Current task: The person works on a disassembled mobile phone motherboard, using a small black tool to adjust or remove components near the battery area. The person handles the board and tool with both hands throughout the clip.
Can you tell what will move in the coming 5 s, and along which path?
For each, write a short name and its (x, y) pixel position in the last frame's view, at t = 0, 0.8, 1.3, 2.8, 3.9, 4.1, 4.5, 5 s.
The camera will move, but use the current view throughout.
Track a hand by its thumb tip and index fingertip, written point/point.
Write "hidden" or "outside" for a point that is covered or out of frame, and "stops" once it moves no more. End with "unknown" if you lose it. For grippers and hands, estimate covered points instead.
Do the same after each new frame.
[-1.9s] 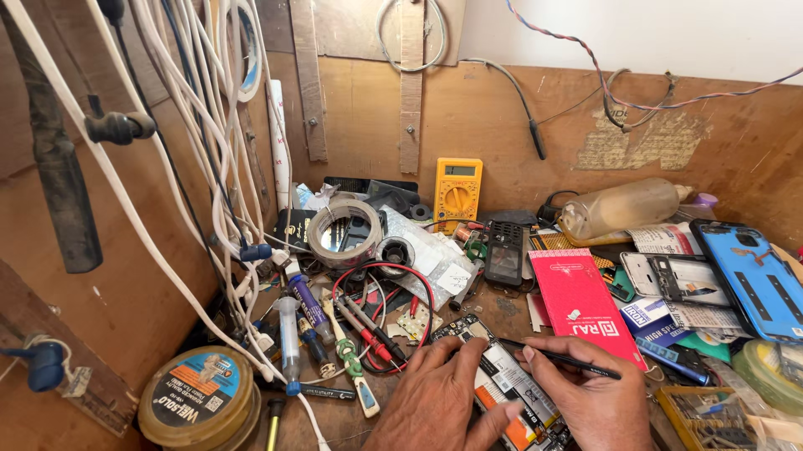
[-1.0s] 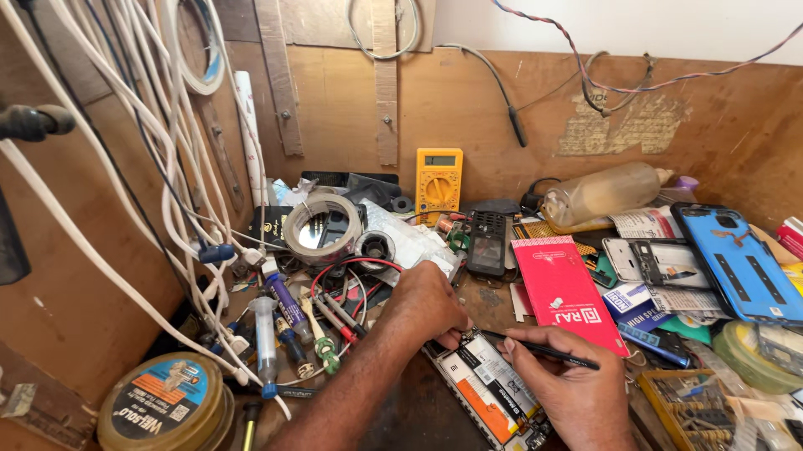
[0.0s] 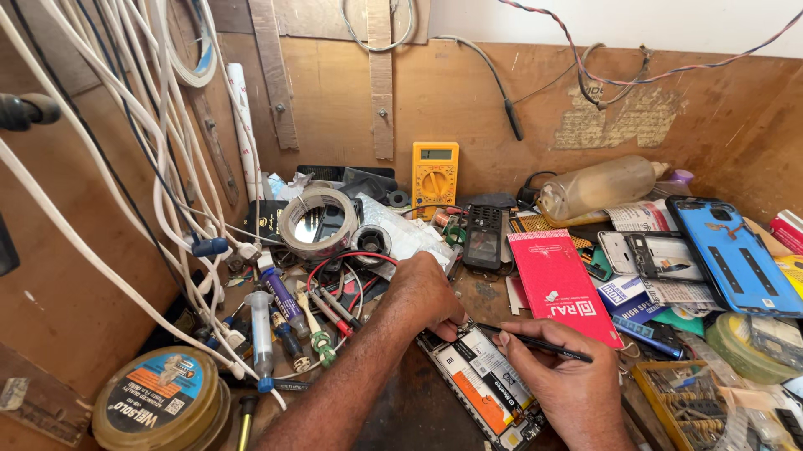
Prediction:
opened smartphone with exposed board and orange-labelled battery: (483, 385) (484, 382) (506, 368) (503, 355) (495, 356) (495, 357) (490, 357) (485, 357)
black tweezers: (534, 342) (535, 340) (556, 326) (553, 314) (543, 314) (542, 314) (536, 314) (532, 314)
left hand: (463, 317)/(450, 309) (466, 315)/(450, 299) (486, 304)/(472, 293) (483, 295)/(474, 292) (474, 294)/(464, 291) (473, 295)/(464, 293) (469, 295)/(459, 292) (467, 295)/(457, 289)
right hand: (507, 344)/(504, 327) (509, 341)/(506, 327) (530, 326)/(526, 313) (526, 315)/(524, 301) (518, 314)/(516, 301) (518, 314)/(516, 302) (512, 315)/(510, 302) (509, 314)/(506, 304)

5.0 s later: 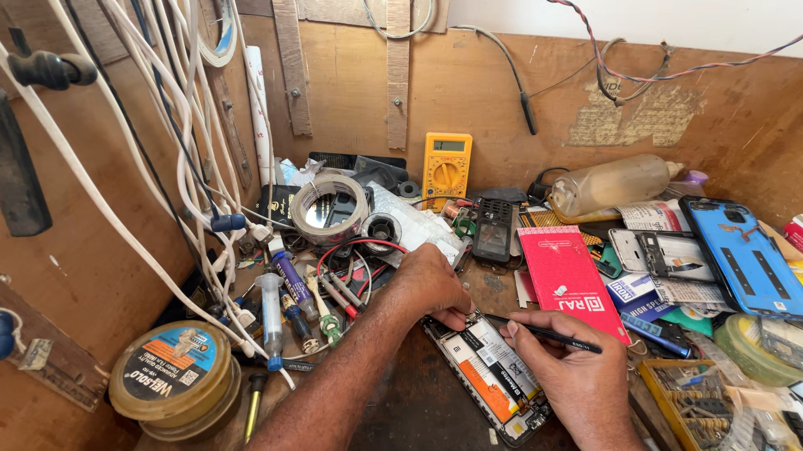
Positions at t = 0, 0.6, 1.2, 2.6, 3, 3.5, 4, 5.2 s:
opened smartphone with exposed board and orange-labelled battery: (487, 376) (489, 371) (493, 369) (492, 353) (496, 351) (490, 352) (474, 316) (474, 316)
black tweezers: (542, 332) (546, 327) (552, 324) (546, 310) (560, 298) (557, 295) (545, 290) (502, 250)
left hand: (470, 307)/(459, 299) (475, 303)/(462, 297) (478, 302)/(465, 296) (479, 292)/(465, 287) (479, 289)/(465, 283) (470, 287)/(457, 274) (455, 274)/(454, 267) (432, 253)/(432, 248)
right hand: (516, 331)/(513, 319) (518, 328)/(514, 316) (524, 325)/(520, 313) (519, 312)/(516, 301) (533, 302)/(530, 289) (527, 299)/(530, 279) (522, 298)/(522, 281) (469, 324)/(510, 281)

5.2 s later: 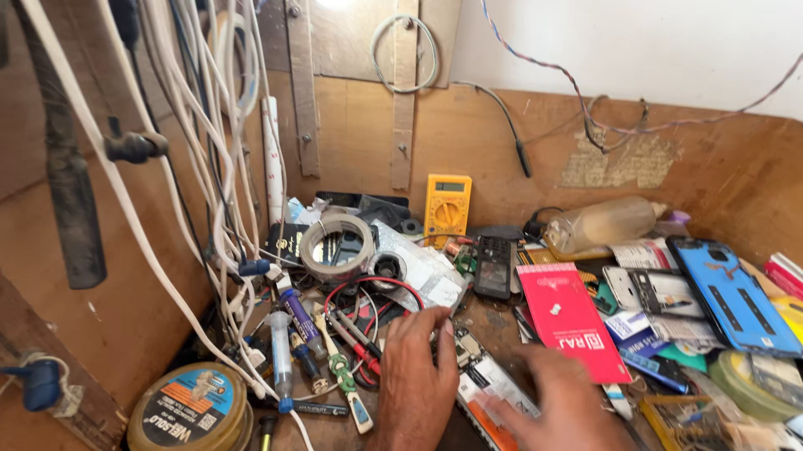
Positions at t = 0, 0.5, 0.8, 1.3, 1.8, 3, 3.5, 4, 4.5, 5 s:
opened smartphone with exposed board and orange-labelled battery: (487, 387) (496, 381) (503, 378) (490, 389) (483, 383) (477, 379) (473, 376) (472, 372) stops
left hand: (445, 325)/(444, 317) (447, 317)/(442, 305) (466, 312)/(454, 297) (459, 331)/(467, 324) (454, 330)/(461, 326) (453, 327)/(459, 326) (450, 324)/(456, 323) (448, 321)/(450, 316) (445, 321)/(448, 318) (424, 304)/(447, 313)
right hand: (481, 396)/(521, 347) (476, 405)/(538, 338) (489, 410)/(538, 324) (495, 333)/(497, 333) (474, 327)/(474, 335) (469, 327)/(467, 334) (465, 326)/(465, 330) stops

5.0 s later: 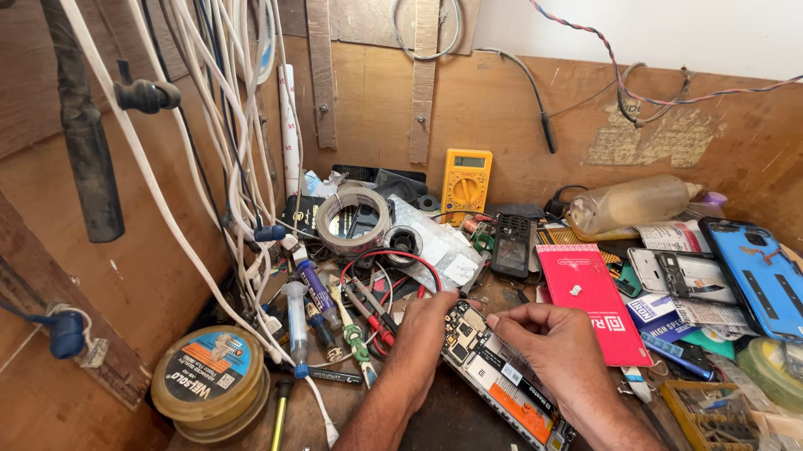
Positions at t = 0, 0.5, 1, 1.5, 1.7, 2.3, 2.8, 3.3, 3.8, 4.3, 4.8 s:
left hand: (454, 298)/(479, 309) (477, 321)/(481, 314) (478, 322)/(482, 312) (478, 312)/(484, 306) (481, 309)/(484, 301) (486, 320)/(492, 309) (477, 314)/(476, 300) stops
right hand: (494, 322)/(492, 327) (493, 321)/(493, 326) (494, 321)/(493, 324) (491, 311)/(490, 314) (491, 308)/(492, 310) (502, 315)/(500, 318) (493, 313)/(493, 315) (496, 311)/(496, 316) (511, 310)/(505, 313) (500, 310)/(502, 313) (488, 306)/(492, 311)

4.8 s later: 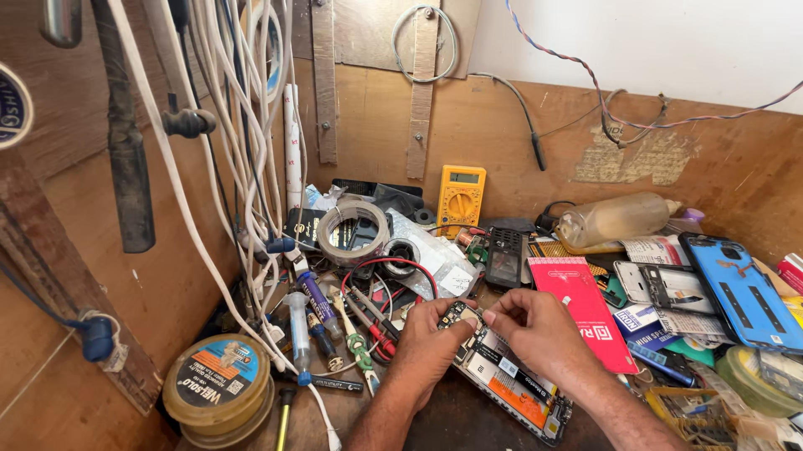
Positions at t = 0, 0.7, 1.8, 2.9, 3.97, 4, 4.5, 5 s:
opened smartphone with exposed board and orange-labelled battery: (504, 371) (505, 371) (504, 368) (502, 364) (494, 362) stops
left hand: (474, 322)/(478, 309) (473, 321)/(473, 309) (472, 323)/(470, 285) (468, 307)/(470, 298) (472, 309)/(470, 317) (472, 309)/(470, 317) (467, 304)/(463, 314) (455, 307)/(444, 278)
right hand: (486, 315)/(490, 320) (533, 317)/(524, 309) (522, 313)/(517, 306) (507, 311)/(504, 310) (486, 314)/(488, 311) (485, 314)/(487, 313) (477, 307)/(484, 315) (481, 306)/(484, 311)

